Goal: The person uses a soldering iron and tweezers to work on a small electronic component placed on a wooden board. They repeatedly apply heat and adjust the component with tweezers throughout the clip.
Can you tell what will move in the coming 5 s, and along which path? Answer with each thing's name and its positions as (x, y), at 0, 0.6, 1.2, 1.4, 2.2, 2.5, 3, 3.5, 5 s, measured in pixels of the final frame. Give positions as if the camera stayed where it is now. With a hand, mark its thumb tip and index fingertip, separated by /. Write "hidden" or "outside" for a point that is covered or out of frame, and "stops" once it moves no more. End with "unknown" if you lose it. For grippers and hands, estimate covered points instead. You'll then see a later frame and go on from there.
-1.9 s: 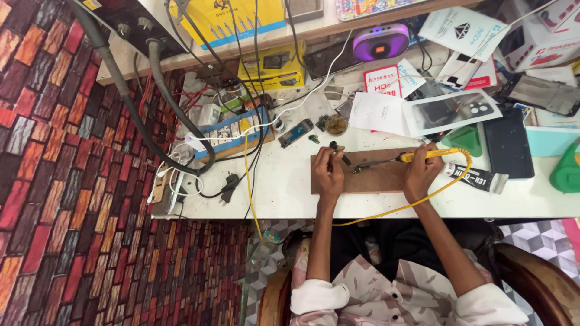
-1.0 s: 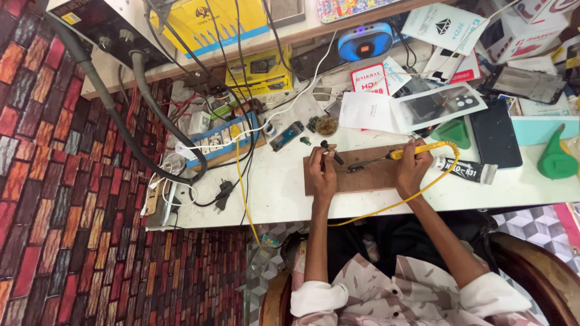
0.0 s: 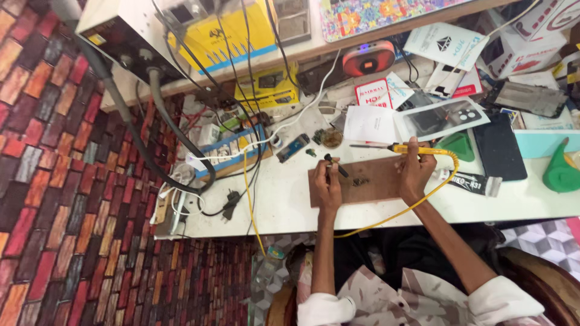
yellow soldering iron: (399, 149) (370, 136) (367, 137) (369, 134) (411, 162) (410, 162) stops
right hand: (415, 139)/(406, 151) (371, 134)/(371, 132) (369, 137)/(369, 137) (374, 132)/(371, 132) (426, 144)/(419, 159) (425, 146)/(415, 160) (422, 147)/(418, 164) (420, 147)/(421, 167) (418, 146)/(413, 161)

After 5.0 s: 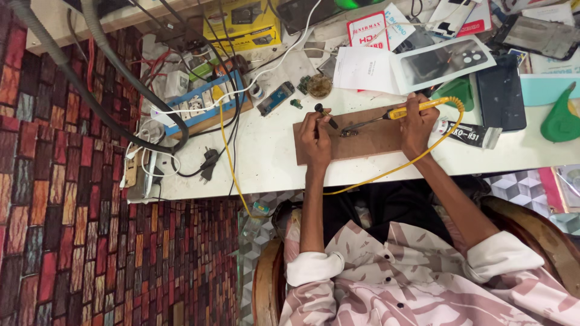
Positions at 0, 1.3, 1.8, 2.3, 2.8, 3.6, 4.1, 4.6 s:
yellow soldering iron: (397, 113) (399, 111) (402, 113) (400, 113) (399, 114) (399, 112) (403, 108) (372, 81)
right hand: (412, 95)/(405, 111) (415, 94)/(410, 111) (417, 94)/(410, 109) (415, 96)/(410, 111) (414, 97)/(409, 113) (413, 93)/(408, 109) (418, 87)/(409, 102) (376, 76)/(372, 80)

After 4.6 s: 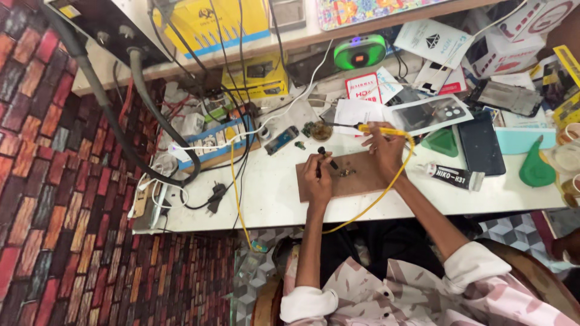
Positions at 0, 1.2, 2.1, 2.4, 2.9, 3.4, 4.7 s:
yellow soldering iron: (368, 129) (359, 128) (390, 159) (389, 159) (387, 157) (391, 155) (364, 130)
right hand: (371, 124)/(367, 127) (360, 133)/(359, 125) (404, 144)/(397, 155) (402, 145)/(396, 157) (400, 142)/(399, 158) (403, 140)/(402, 156) (366, 128)/(365, 127)

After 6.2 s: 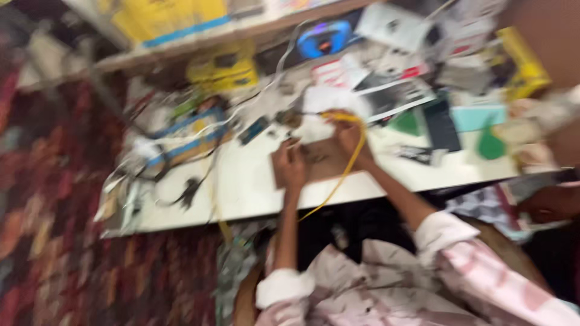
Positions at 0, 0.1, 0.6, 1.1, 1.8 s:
yellow soldering iron: (332, 115) (328, 116) (363, 114) (375, 126) (360, 142)
right hand: (326, 117)/(324, 110) (329, 115)/(327, 109) (383, 121)/(373, 114) (390, 120)/(384, 129) (377, 123)/(370, 139)

